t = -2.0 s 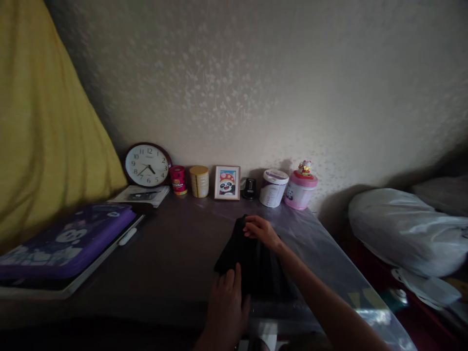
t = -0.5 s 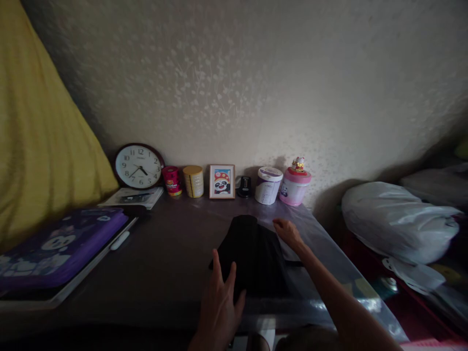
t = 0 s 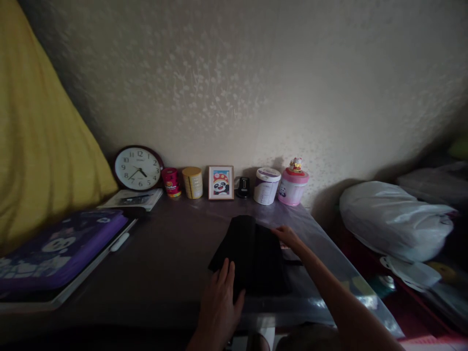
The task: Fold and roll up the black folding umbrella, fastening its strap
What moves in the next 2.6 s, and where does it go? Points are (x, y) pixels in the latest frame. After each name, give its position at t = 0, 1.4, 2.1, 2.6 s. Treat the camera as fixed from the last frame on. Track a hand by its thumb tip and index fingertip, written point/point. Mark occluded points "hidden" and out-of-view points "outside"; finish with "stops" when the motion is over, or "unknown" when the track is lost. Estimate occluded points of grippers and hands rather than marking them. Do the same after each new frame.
right hand: (272, 231)/(272, 236) (255, 225)/(259, 228) (243, 225)/(243, 222) (244, 233)/(240, 233)

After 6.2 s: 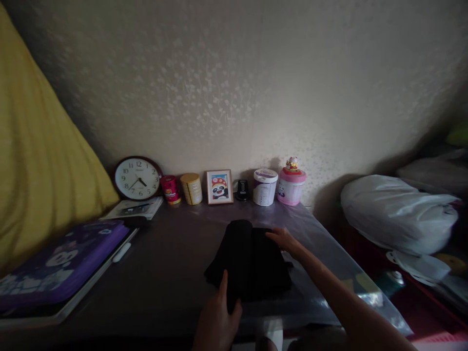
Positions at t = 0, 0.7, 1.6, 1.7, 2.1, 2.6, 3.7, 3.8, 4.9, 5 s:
left hand: (235, 298)/(224, 271) (235, 302)/(225, 270) (235, 298)/(225, 265) (236, 300)/(226, 267) (235, 298)/(225, 267) (234, 298)/(226, 266) (234, 296)/(226, 267) (234, 297)/(226, 266) (222, 294)/(225, 267) (221, 293)/(224, 268)
right hand: (265, 235)/(269, 240) (243, 226)/(245, 230) (232, 246)/(229, 250) (232, 247)/(229, 250) (239, 233)/(235, 231) (238, 231)/(235, 229) (268, 234)/(258, 233) (268, 237)/(258, 236) (243, 230)/(240, 233) (241, 232)/(238, 234)

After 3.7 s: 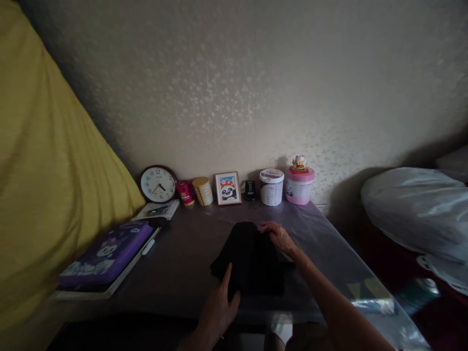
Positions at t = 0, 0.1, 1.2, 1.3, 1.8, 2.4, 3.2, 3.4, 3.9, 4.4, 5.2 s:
left hand: (236, 290)/(229, 263) (236, 291)/(229, 263) (224, 287)/(228, 263) (224, 286)/(228, 265) (225, 288)/(213, 257) (228, 291)/(227, 263) (229, 292)/(227, 264) (230, 292)/(227, 264) (231, 287)/(225, 262) (230, 284)/(224, 261) (228, 282)/(223, 260)
right hand: (271, 235)/(261, 233) (271, 238)/(261, 236) (245, 231)/(243, 233) (244, 232)/(241, 234) (242, 236)/(239, 239) (239, 245)/(238, 246) (250, 236)/(243, 235) (256, 233)/(246, 228) (273, 232)/(273, 240) (266, 244)/(259, 245) (253, 273)/(252, 279)

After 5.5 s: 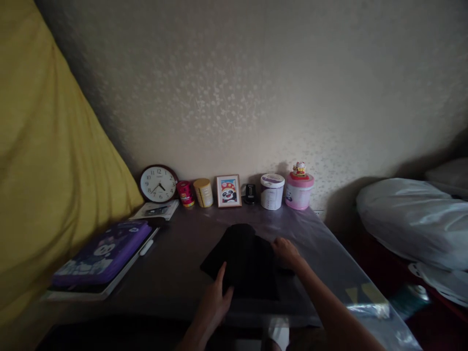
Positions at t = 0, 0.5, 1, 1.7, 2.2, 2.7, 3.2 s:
left hand: (229, 285)/(224, 263) (229, 285)/(225, 262) (229, 286)/(224, 264) (231, 294)/(227, 267) (232, 293)/(226, 274) (231, 294)/(221, 269) (234, 299)/(227, 265)
right hand: (274, 244)/(273, 247) (266, 241)/(269, 248) (265, 238)/(265, 241) (247, 229)/(249, 224) (244, 231)/(244, 226) (239, 244)/(234, 237) (240, 245)/(233, 240)

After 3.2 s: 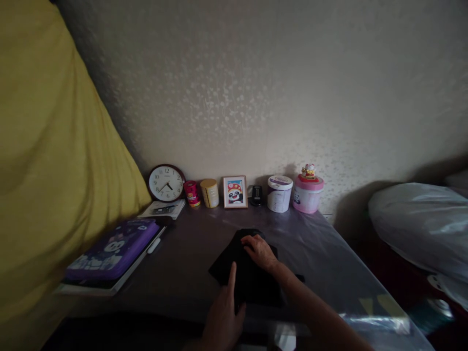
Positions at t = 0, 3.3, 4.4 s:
left hand: (241, 303)/(234, 268) (238, 294)/(228, 276) (238, 295)/(228, 275)
right hand: (247, 247)/(241, 243) (278, 248)/(271, 245) (264, 252)/(265, 250)

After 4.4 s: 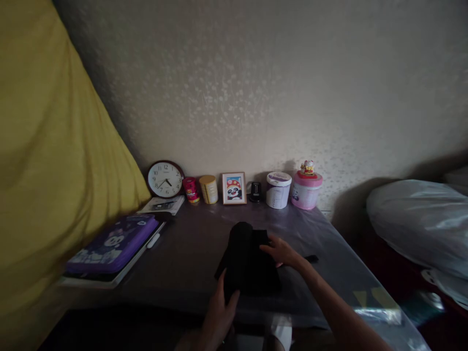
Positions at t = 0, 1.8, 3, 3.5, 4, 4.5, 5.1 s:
right hand: (262, 247)/(263, 245) (237, 260)/(231, 253) (239, 245)/(233, 242) (274, 234)/(270, 234) (269, 234)/(266, 236) (260, 240)/(260, 242) (248, 236)/(249, 236)

